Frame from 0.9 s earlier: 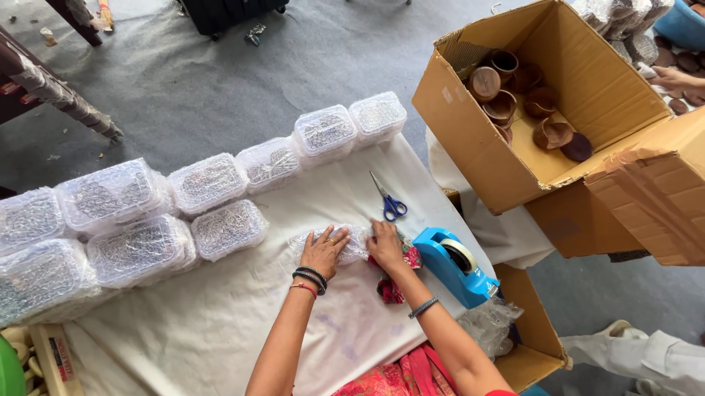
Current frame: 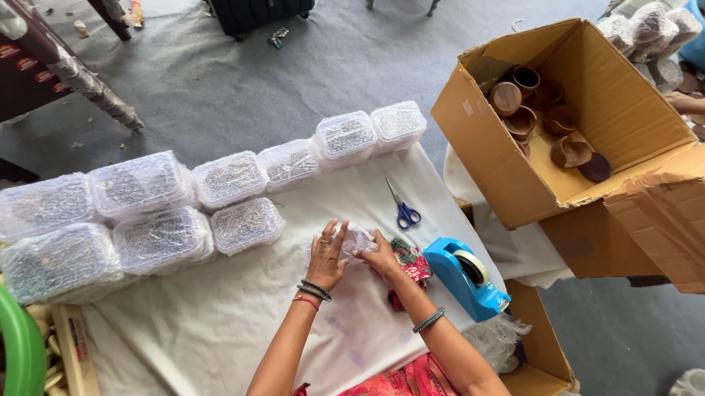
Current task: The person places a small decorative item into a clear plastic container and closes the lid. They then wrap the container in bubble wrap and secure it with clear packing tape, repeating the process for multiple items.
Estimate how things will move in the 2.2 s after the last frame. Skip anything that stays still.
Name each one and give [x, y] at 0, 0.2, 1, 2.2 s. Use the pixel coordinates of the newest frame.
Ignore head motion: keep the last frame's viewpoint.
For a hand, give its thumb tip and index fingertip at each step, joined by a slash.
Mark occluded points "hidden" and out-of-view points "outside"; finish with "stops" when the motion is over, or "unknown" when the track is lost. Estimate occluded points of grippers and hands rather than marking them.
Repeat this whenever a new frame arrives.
left hand: [346, 263]/[348, 222] [345, 263]/[322, 217] [343, 240]/[336, 221] [356, 247]/[336, 228]
right hand: [353, 253]/[362, 236] [348, 250]/[359, 224] [378, 252]/[380, 227] [364, 224]/[364, 214]

